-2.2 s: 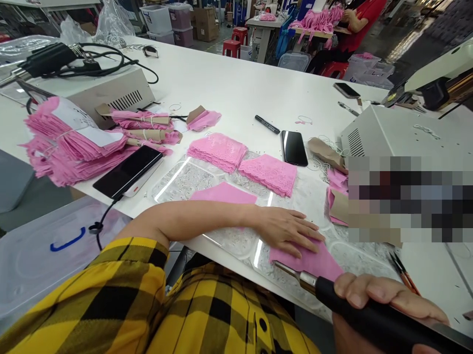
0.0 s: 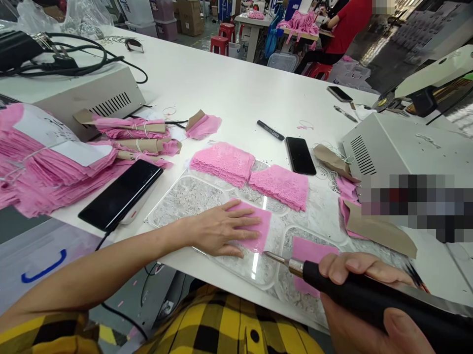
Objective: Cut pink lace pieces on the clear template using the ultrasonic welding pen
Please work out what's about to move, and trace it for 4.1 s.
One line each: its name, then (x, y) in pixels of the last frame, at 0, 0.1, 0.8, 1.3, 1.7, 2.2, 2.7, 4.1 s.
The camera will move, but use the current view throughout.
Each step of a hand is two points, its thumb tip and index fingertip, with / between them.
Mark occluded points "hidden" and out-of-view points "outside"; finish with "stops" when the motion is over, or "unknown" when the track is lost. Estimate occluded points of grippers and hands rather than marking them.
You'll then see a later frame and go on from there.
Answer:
black ultrasonic welding pen: (384, 302) (383, 300) (370, 294) (307, 257) (263, 243) (251, 235) (247, 233) (315, 203)
left hand: (244, 259)/(261, 237) (244, 259)/(260, 237) (244, 260)/(261, 235) (185, 216)/(210, 218) (181, 218)/(211, 218) (182, 219)/(211, 220) (182, 219)/(210, 221) (193, 227)/(210, 224)
right hand: (387, 307)/(372, 279) (388, 306)/(371, 277) (379, 298)/(365, 276) (309, 257)/(306, 235) (242, 230)/(246, 216) (232, 225)/(235, 213) (228, 224)/(233, 217) (288, 188)/(291, 185)

